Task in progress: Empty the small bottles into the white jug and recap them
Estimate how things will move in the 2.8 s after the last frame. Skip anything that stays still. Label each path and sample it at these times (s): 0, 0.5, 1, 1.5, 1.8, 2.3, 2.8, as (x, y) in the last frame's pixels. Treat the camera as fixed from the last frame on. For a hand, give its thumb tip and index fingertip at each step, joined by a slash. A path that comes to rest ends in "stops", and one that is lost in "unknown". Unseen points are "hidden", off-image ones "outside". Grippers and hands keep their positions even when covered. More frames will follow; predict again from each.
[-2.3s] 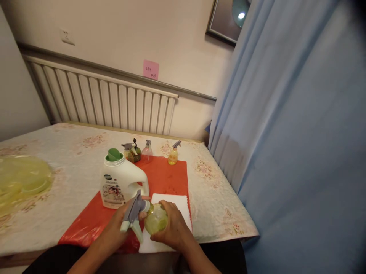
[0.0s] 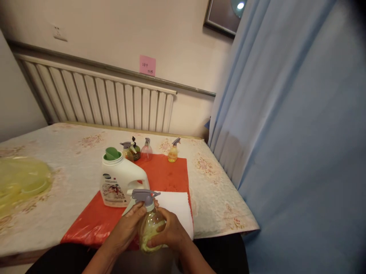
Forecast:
grey spray head with pale green trigger: (144, 197) (146, 195) (147, 197) (150, 193) (152, 194) stops
left hand: (147, 205)/(153, 201) (147, 205)/(155, 202) (151, 209)/(158, 204) (152, 204)/(153, 198) (151, 206)/(156, 199) (157, 205)/(159, 200) (158, 203)/(159, 197)
right hand: (146, 249)/(149, 214) (146, 252)/(148, 216) (146, 257)/(146, 225) (148, 245)/(150, 216) (148, 250)/(149, 219) (150, 248)/(152, 216) (152, 243)/(156, 212)

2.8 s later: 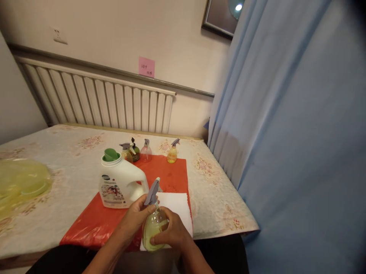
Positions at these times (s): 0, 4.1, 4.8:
pale yellow-green clear bottle: (155, 230) (139, 163) (139, 163)
grey spray head with pale green trigger: (153, 193) (140, 149) (140, 149)
yellow ribbed clear bottle: (172, 155) (172, 180) (154, 226)
grey spray head with pink trigger: (176, 142) (177, 160) (157, 191)
right hand: (150, 244)/(154, 213) (168, 187)/(173, 172) (153, 245)/(153, 210)

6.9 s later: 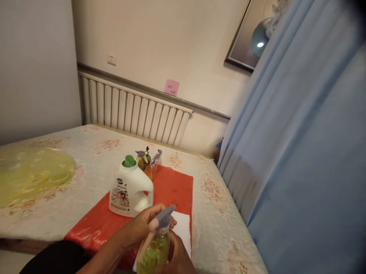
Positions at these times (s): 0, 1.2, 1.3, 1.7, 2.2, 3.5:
grey spray head with pink trigger: (164, 217) (161, 214) (159, 210) (157, 210) (155, 202) (129, 188)
left hand: (167, 229)/(173, 220) (162, 231)/(171, 212) (162, 233)/(166, 218) (161, 233)/(163, 218) (159, 218)/(162, 212) (137, 200)/(140, 190)

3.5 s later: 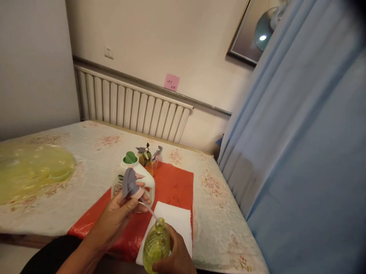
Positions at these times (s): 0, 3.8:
yellow ribbed clear bottle: (157, 246) (146, 156)
grey spray head with pink trigger: (131, 185) (86, 218)
left hand: (139, 197)/(142, 186) (87, 228)/(93, 214)
right hand: (151, 273)/(156, 228) (157, 158)/(148, 147)

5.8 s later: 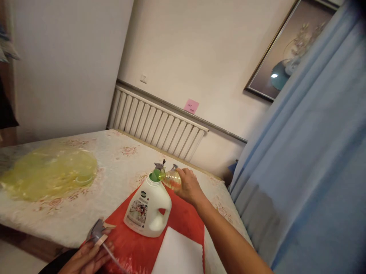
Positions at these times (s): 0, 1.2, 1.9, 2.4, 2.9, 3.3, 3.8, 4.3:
yellow ribbed clear bottle: (172, 180) (181, 248) (179, 258) (177, 264) (177, 266) (177, 269) (178, 271) (178, 272)
grey spray head with pink trigger: (98, 231) (173, 219) (174, 220) (177, 219) (178, 217) (183, 219) (182, 220) (183, 222)
left hand: (102, 243)/(104, 224) (181, 233)/(179, 222) (179, 237)/(180, 224) (181, 231)/(182, 222) (182, 231)/(180, 214) (181, 232)/(182, 227) (182, 230)/(183, 227) (183, 229)/(182, 226)
right hand: (178, 186)/(176, 171) (176, 265)/(183, 234) outside/(178, 241) outside/(176, 242) outside/(175, 244) outside/(175, 245) outside/(175, 247) outside/(173, 249)

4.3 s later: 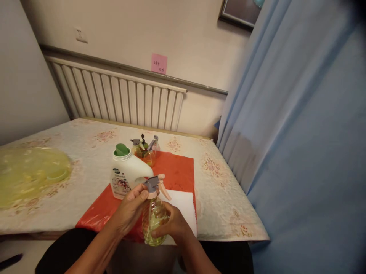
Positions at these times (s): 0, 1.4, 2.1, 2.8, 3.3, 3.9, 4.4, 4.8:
grey spray head with pink trigger: (152, 185) (148, 183) (154, 180) (158, 179) (160, 180) (158, 185) (155, 185) (153, 185)
left hand: (151, 191)/(153, 188) (155, 192)/(157, 186) (160, 191)/(162, 186) (161, 188)/(161, 183) (159, 190)/(160, 188) (156, 192)/(162, 185) (154, 191)/(161, 180) (155, 191)/(158, 184)

